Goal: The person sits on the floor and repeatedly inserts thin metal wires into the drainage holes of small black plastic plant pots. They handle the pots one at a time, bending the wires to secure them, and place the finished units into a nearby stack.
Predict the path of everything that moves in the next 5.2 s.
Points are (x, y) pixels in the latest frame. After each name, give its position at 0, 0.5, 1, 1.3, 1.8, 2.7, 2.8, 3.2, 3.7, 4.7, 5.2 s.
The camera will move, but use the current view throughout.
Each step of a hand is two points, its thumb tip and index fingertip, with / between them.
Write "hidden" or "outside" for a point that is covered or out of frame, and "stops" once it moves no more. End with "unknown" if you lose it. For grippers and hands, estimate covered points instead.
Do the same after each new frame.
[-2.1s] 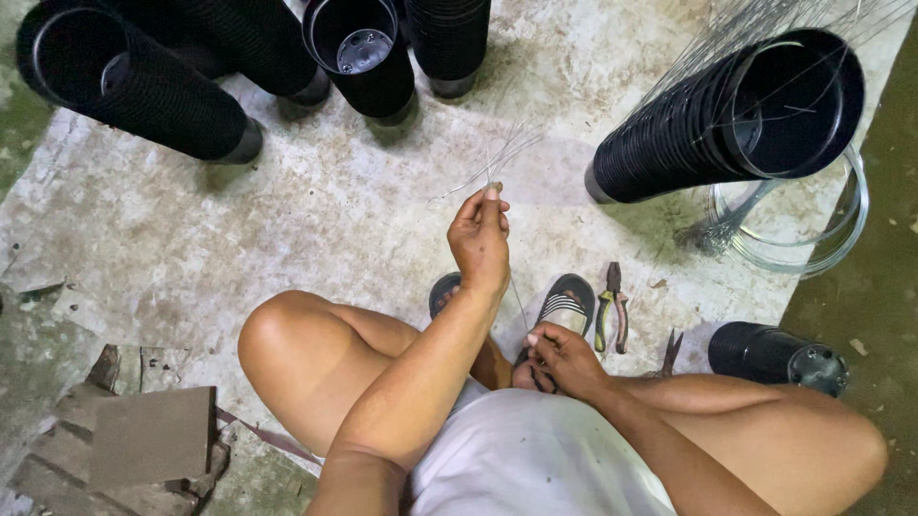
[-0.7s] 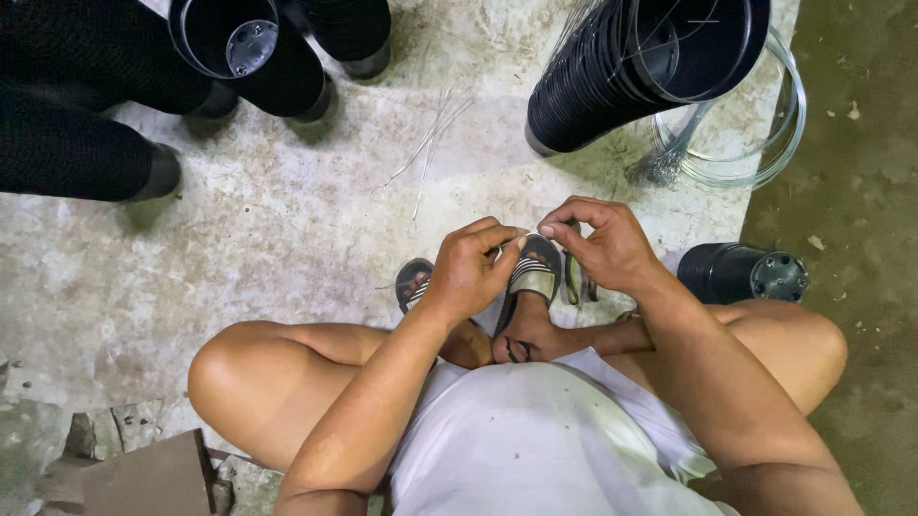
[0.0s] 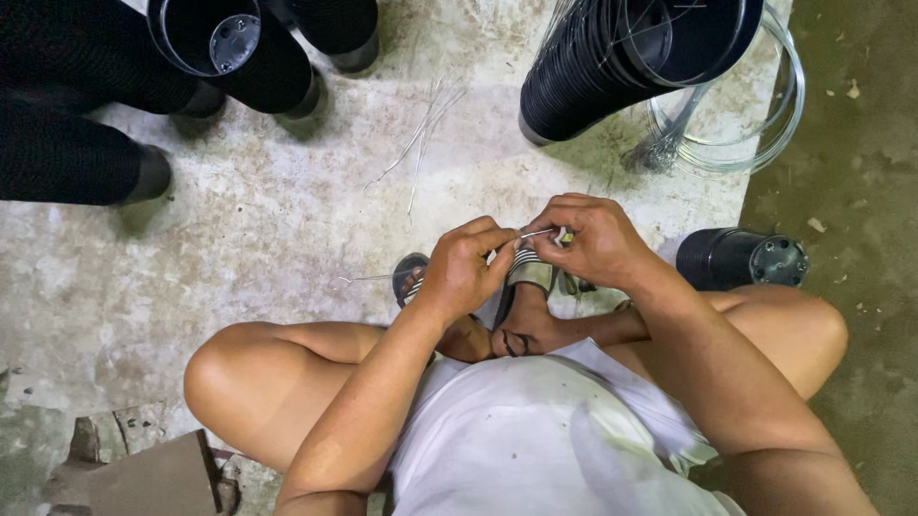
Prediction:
thin metal wire hanger: (502, 244) (516, 218) (492, 235) (490, 247) (469, 231) (479, 230) (479, 231) (480, 221) (477, 225) (478, 220) (447, 224)
left hand: (513, 246)/(519, 235) (512, 226)/(519, 218) (472, 250)/(473, 244) (486, 250)/(486, 237) (443, 219)/(438, 206) (475, 236)/(479, 220) (474, 236)/(478, 220) (471, 227)/(476, 214) (471, 220)/(473, 199) (473, 215)/(476, 194) (427, 189)/(424, 178)
right hand: (535, 243)/(531, 232) (526, 222)/(532, 220) (577, 206)/(580, 184) (506, 249)/(505, 241) (503, 256)/(504, 252) (493, 246)/(491, 247) (495, 244)/(493, 246) (502, 230)/(502, 234) (495, 251)/(493, 248) (497, 241)/(502, 248) (509, 249)/(501, 239)

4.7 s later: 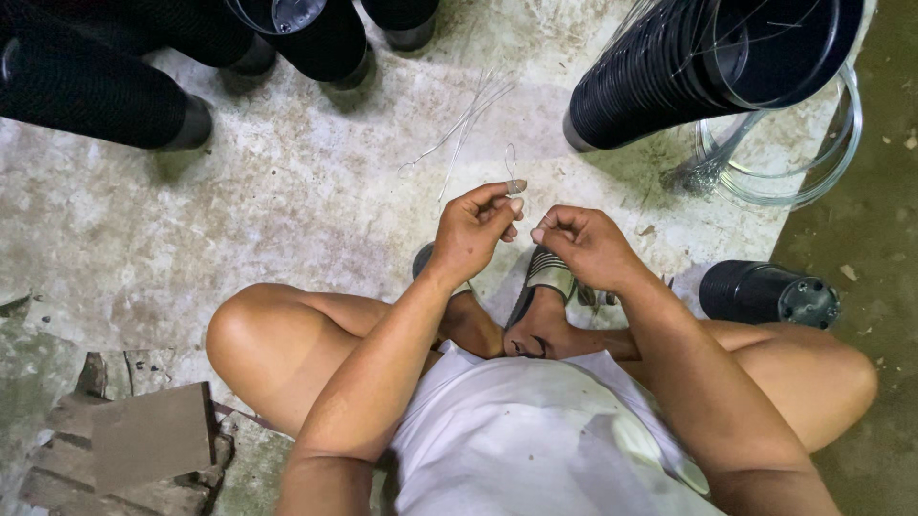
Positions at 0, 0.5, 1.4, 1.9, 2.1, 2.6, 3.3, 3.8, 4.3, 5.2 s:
thin metal wire hanger: (521, 212) (490, 212) (465, 192) (468, 172) (478, 183) (498, 216) (489, 160) (490, 160) (511, 125) (514, 82)
small black plastic plant pot: (278, 10) (278, 10) (278, 10) (278, 10) (278, 10) (278, 10) outside outside (317, 154) (491, 260)
left hand: (518, 206)/(523, 186) (476, 174)/(474, 162) (420, 142)/(425, 125) (418, 158)/(431, 149) (425, 174)/(440, 164) (358, 70)/(361, 42) (326, 8)/(321, 24) outside/(311, 10) (324, 139)/(312, 142) (479, 254)/(488, 240)
right hand: (537, 235)/(540, 243) (550, 245)/(542, 234) (542, 269)/(528, 248) (541, 219)/(541, 179) (521, 203)/(514, 182) (528, 275)/(521, 276) (519, 290)/(515, 288) (515, 291)/(506, 285) (521, 242)/(514, 226) (502, 239)/(498, 215)

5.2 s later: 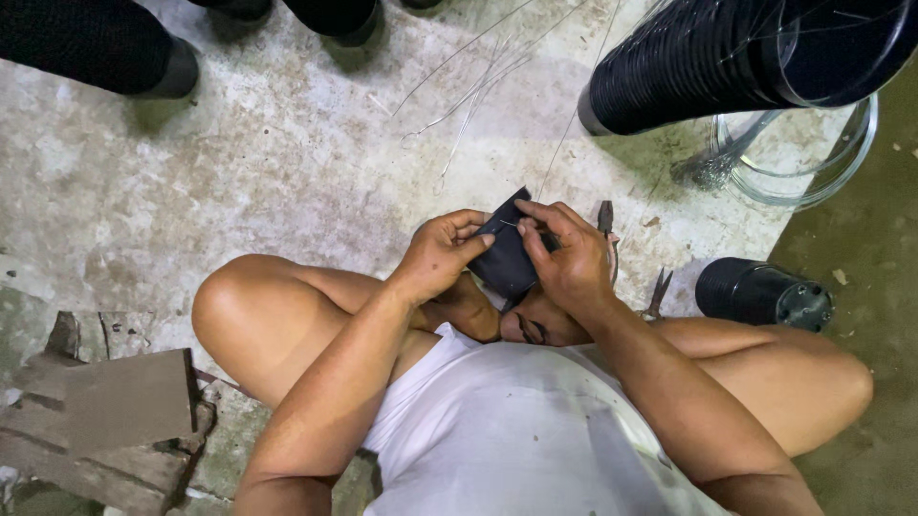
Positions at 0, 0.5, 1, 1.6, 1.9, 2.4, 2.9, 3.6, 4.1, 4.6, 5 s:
thin metal wire hanger: (552, 57) (544, 79) (522, 100) (473, 114) (486, 123) (503, 170) (508, 155) (492, 151) (501, 141) (520, 142) (507, 142)
small black plastic plant pot: (506, 249) (499, 245) (491, 241) (486, 249) (493, 253) (498, 256) (502, 290) (488, 269) (494, 281) (488, 287) (486, 291)
left hand: (491, 240)/(500, 226) (494, 241)/(499, 220) (495, 243)/(495, 219) (512, 245)/(507, 237) (514, 249)/(515, 249) (513, 277)/(515, 270) (511, 272)/(510, 263) (506, 253)/(506, 255) (505, 253)/(498, 252) (508, 256)/(504, 256) (506, 263)/(502, 261)
right hand: (521, 229)/(519, 203) (516, 235)/(513, 212) (517, 237)/(511, 214) (510, 249)/(505, 212) (515, 266)/(517, 218) (516, 279)/(527, 270) (522, 287)/(523, 268) (512, 265)/(509, 262) (507, 273)/(510, 272) (500, 274)/(507, 265) (503, 291)/(503, 287)

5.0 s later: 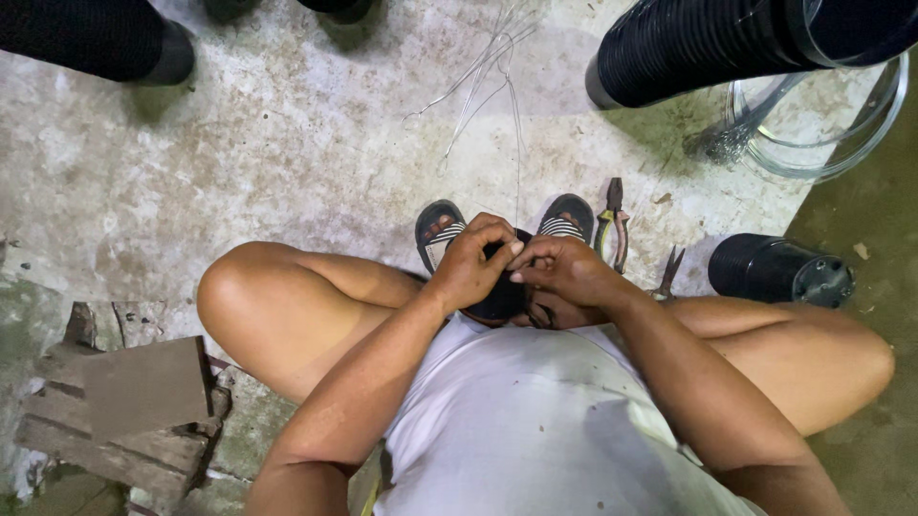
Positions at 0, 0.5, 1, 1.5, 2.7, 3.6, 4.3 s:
thin metal wire hanger: (516, 122) (510, 127) (516, 97) (493, 83) (432, 107) (435, 114) (428, 128)
small black plastic plant pot: (498, 277) (486, 265) (499, 262) (498, 259) (518, 237) (514, 235) (500, 233)
left hand: (518, 247)/(513, 246) (510, 246)/(504, 243) (499, 227)/(496, 231) (473, 203)/(477, 211) (505, 226)/(507, 213) stops
right hand: (516, 276)/(515, 272) (509, 273)/(507, 264) (570, 191)/(602, 158) (578, 180)/(578, 174) (552, 194)/(549, 184) (535, 218)/(530, 209) (522, 227)/(518, 217)

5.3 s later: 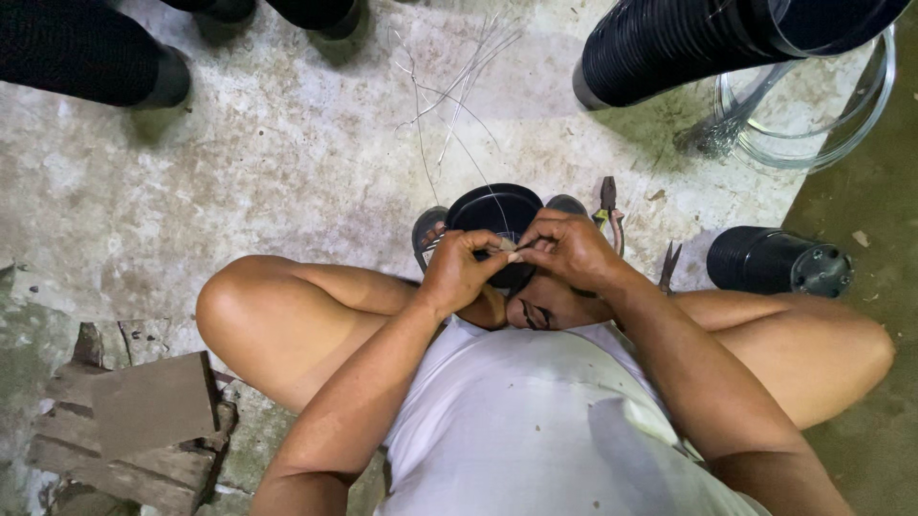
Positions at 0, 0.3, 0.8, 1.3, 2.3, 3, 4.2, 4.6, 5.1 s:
thin metal wire hanger: (448, 129) (473, 122) (462, 126) (440, 134) (471, 149) (454, 181) (574, 169) (717, 113) outside
small black plastic plant pot: (496, 232) (500, 249) (497, 252) (493, 260) (481, 260) (486, 243) (518, 221) (689, 178) outside
left hand: (514, 256)/(508, 250) (514, 246)/(503, 236) (511, 248)/(511, 235) (500, 235)/(497, 236) (504, 246)/(501, 245) (445, 164)/(452, 154) (642, 153)/(673, 135) (664, 67)/outside outside
right hand: (521, 258)/(523, 249) (526, 258)/(522, 242) (515, 246)/(513, 245) (513, 261)/(512, 259) (505, 279)/(503, 272) (512, 274)/(510, 269) (555, 273)/(544, 255) (710, 271)/(711, 245) outside

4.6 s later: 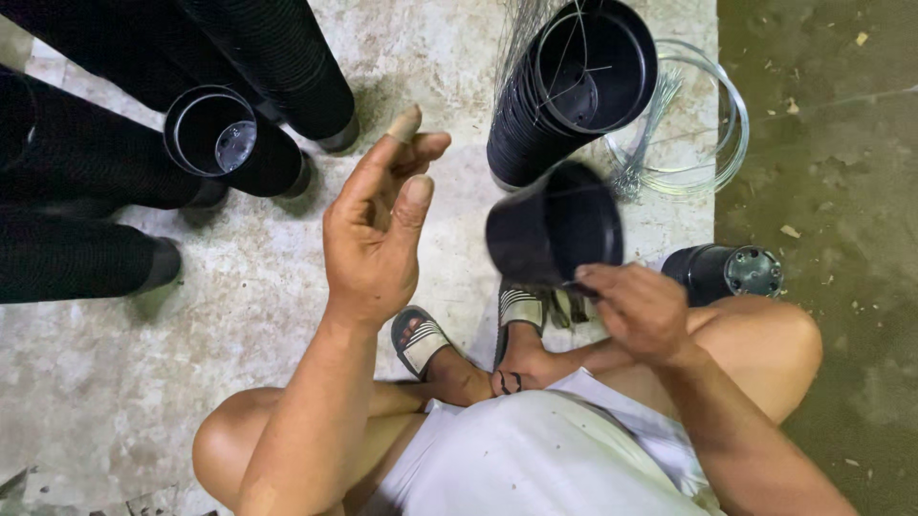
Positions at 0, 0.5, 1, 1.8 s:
thin metal wire hanger: (552, 179) (771, 52) (738, 67) (621, 25)
small black plastic plant pot: (555, 229) (734, 39) (714, 58) (643, 38)
left hand: (432, 185)/(416, 121) (467, 89)/(447, 53) outside outside
right hand: (605, 296)/(591, 276) (731, 138)/(737, 130) (709, 144)/(716, 142) (632, 126)/(635, 107)

